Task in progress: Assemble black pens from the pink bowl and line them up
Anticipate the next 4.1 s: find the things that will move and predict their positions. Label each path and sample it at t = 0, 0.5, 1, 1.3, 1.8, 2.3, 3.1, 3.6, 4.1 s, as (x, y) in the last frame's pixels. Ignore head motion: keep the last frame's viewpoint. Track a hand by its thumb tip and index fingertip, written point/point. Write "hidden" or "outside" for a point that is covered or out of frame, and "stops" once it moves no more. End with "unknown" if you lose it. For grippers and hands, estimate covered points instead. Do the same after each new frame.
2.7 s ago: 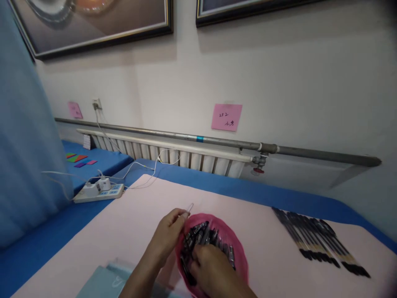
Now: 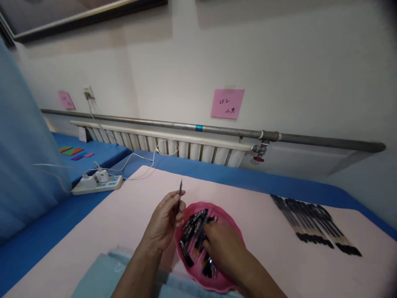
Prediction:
clear pen barrel: (179, 202) (204, 219) (207, 220) (206, 219) (204, 220) (198, 222) (184, 209) stops
black ink refill: (180, 194) (209, 212) (211, 213) hidden hidden hidden hidden hidden hidden
black pen grip: hidden (223, 198) (222, 199) (216, 202) (212, 204) (205, 208) (188, 198) stops
left hand: (181, 194)/(183, 193) (208, 215)/(209, 215) (211, 217)/(212, 218) (209, 215)/(210, 217) (206, 214)/(207, 213) (201, 212)/(202, 208) (187, 202)/(187, 197) stops

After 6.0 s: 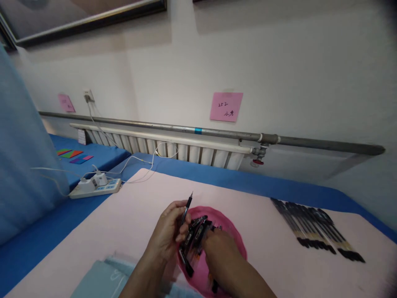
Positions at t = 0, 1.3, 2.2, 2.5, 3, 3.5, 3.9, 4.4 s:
clear pen barrel: (184, 216) (203, 229) (201, 236) (204, 237) (204, 235) (202, 229) stops
black pen grip: (189, 203) (209, 217) (210, 226) (211, 228) (210, 224) (209, 218) stops
silver pen tip: hidden (213, 209) (217, 218) (219, 219) (216, 215) (214, 210) stops
left hand: (187, 208)/(186, 204) (205, 219)/(206, 216) (204, 227)/(204, 226) (206, 230)/(208, 231) (204, 225)/(207, 226) (206, 221)/(202, 220) stops
right hand: (204, 259)/(200, 254) (214, 206)/(213, 204) (219, 219)/(216, 217) (220, 221)/(216, 218) (215, 216)/(212, 214) (212, 210)/(207, 207) stops

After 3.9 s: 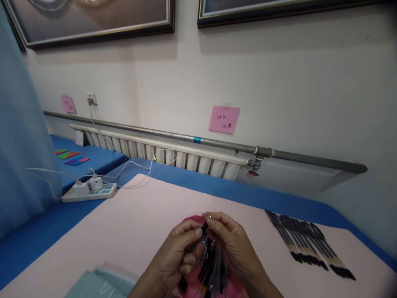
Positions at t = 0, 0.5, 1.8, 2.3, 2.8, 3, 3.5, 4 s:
clear pen barrel: (198, 239) (200, 239) (176, 219) (170, 219) (176, 224) (177, 225) (179, 226) (183, 229)
black pen grip: (205, 227) (204, 226) (179, 203) (174, 210) (181, 215) (183, 215) (185, 217) (188, 220)
silver pen tip: (209, 219) (208, 218) (181, 194) (177, 203) (186, 208) (187, 209) (189, 210) (192, 214)
left hand: (202, 228)/(199, 227) (202, 228)/(199, 228) (182, 211)/(183, 207) (182, 216)/(179, 221) (185, 221)/(186, 228) (186, 222)/(187, 229) (188, 223)/(189, 231) (191, 227)/(190, 235)
right hand: (207, 219)/(203, 216) (207, 219)/(202, 216) (210, 221)/(205, 218) (227, 233)/(222, 233) (222, 250)/(214, 254) (218, 239)/(211, 237) (211, 237)/(208, 235) (215, 240)/(208, 236)

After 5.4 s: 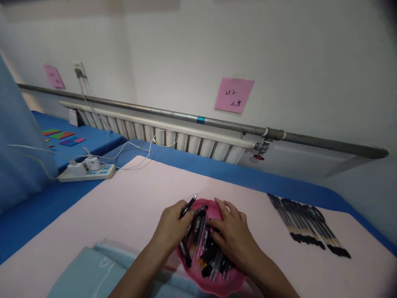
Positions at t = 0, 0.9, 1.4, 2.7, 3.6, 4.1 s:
clear pen barrel: (185, 211) (185, 211) (184, 211) (179, 209) (191, 203) (193, 202)
black pen grip: (190, 203) (191, 203) (190, 203) (181, 190) (178, 187) (178, 188)
silver pen tip: (195, 196) (196, 197) (195, 197) (182, 183) (173, 179) (172, 182)
left hand: (193, 209)/(193, 217) (192, 209)/(193, 217) (191, 210)/(191, 218) (185, 198)/(188, 197) (191, 194)/(189, 186) (194, 196)/(191, 193)
right hand: (215, 230)/(207, 224) (210, 243)/(209, 247) (213, 268)/(204, 274) (212, 262)/(206, 266) (210, 225)/(206, 226) (215, 224)/(207, 218)

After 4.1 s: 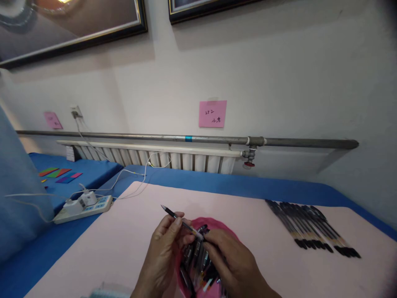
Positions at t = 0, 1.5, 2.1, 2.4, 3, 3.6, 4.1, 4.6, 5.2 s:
clear pen barrel: (185, 224) (186, 227) (184, 230) (265, 229) (284, 228) (285, 229) (274, 244) (273, 247) (255, 250)
black pen grip: (169, 212) (171, 217) (170, 216) (253, 213) (275, 214) (277, 218) (264, 230) (262, 233) (242, 231)
silver pen tip: (163, 207) (165, 212) (164, 210) (248, 208) hidden hidden (258, 224) (257, 227) (236, 221)
black pen cap: hidden hidden hidden hidden hidden (185, 281) (185, 281) (192, 258) (202, 229)
left hand: (185, 218)/(183, 214) (188, 219)/(186, 222) (189, 224)/(187, 221) (197, 230)/(195, 219) (219, 257)/(214, 243) unknown
right hand: (208, 244)/(200, 240) (208, 241)/(203, 246) (206, 245)/(209, 258) (270, 242)/(272, 254) (292, 243)/(294, 240) (288, 243)/(290, 235) (287, 258)/(286, 257) (292, 262)/(288, 267) (281, 279)/(275, 284)

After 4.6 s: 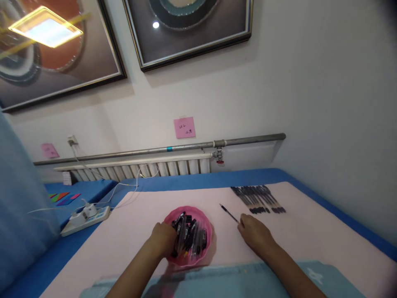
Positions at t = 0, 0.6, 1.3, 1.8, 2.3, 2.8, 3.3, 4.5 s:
clear pen barrel: (231, 216) (208, 213) (194, 225) (237, 204) (241, 201) stops
black pen grip: (224, 209) (200, 203) hidden hidden hidden hidden hidden hidden
silver pen tip: (221, 205) (196, 198) hidden hidden hidden hidden hidden hidden
black pen cap: (173, 231) (176, 208) (180, 215) (231, 196) (236, 192) stops
left hand: (175, 248)/(173, 243) (179, 209)/(176, 210) (185, 214)/(183, 216) (189, 236)/(185, 231) unknown
right hand: (242, 223)/(241, 227) (221, 225)/(219, 229) (210, 240)/(210, 244) (243, 213)/(242, 216) (241, 210)/(244, 209) (228, 219)/(232, 226) (229, 218)/(233, 225) (225, 219)/(228, 225)

